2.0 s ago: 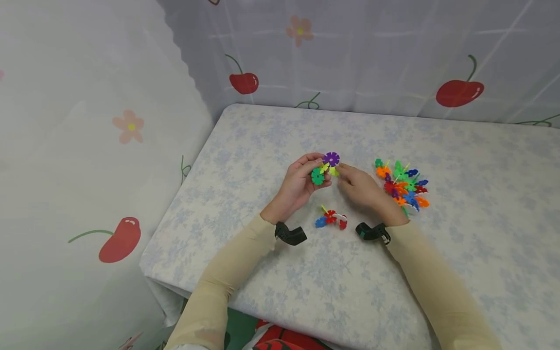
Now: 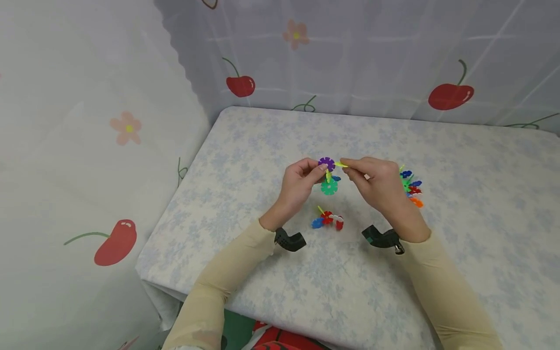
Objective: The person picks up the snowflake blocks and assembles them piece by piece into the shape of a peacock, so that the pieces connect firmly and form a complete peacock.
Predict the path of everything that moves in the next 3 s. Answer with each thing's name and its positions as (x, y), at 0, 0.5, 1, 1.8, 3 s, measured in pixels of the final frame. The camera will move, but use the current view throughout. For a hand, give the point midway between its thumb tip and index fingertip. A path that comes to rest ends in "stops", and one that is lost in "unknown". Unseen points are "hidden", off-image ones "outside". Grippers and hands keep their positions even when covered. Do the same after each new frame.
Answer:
yellow-green snowflake disc: (341, 165) (341, 167) (340, 169) (337, 179) (331, 164)
small purple and green snowflake block assembly: (329, 177) (326, 178) (326, 180) (324, 189) (320, 178)
left hand: (328, 169) (326, 172) (326, 171) (327, 181) (318, 172)
right hand: (345, 167) (346, 168) (343, 167) (341, 179) (399, 154)

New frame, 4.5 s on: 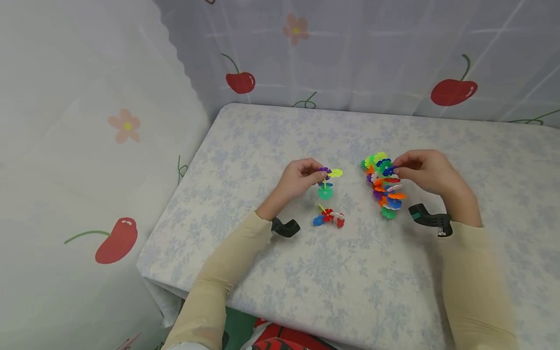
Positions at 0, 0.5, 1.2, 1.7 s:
yellow-green snowflake disc: (336, 173) (351, 183) (357, 192) (357, 192)
small purple and green snowflake block assembly: (326, 184) (340, 192) (344, 197) (344, 197)
large multicolored snowflake block assembly: (384, 184) (371, 187) (358, 188) (359, 188)
left hand: (328, 175) (343, 182) (349, 188) (349, 188)
right hand: (396, 170) (373, 172) (363, 175) (364, 187)

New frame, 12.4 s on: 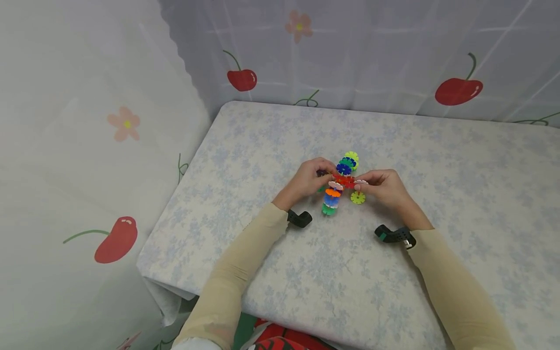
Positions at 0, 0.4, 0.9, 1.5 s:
left hand: (338, 176) (338, 175) (328, 171) (326, 168)

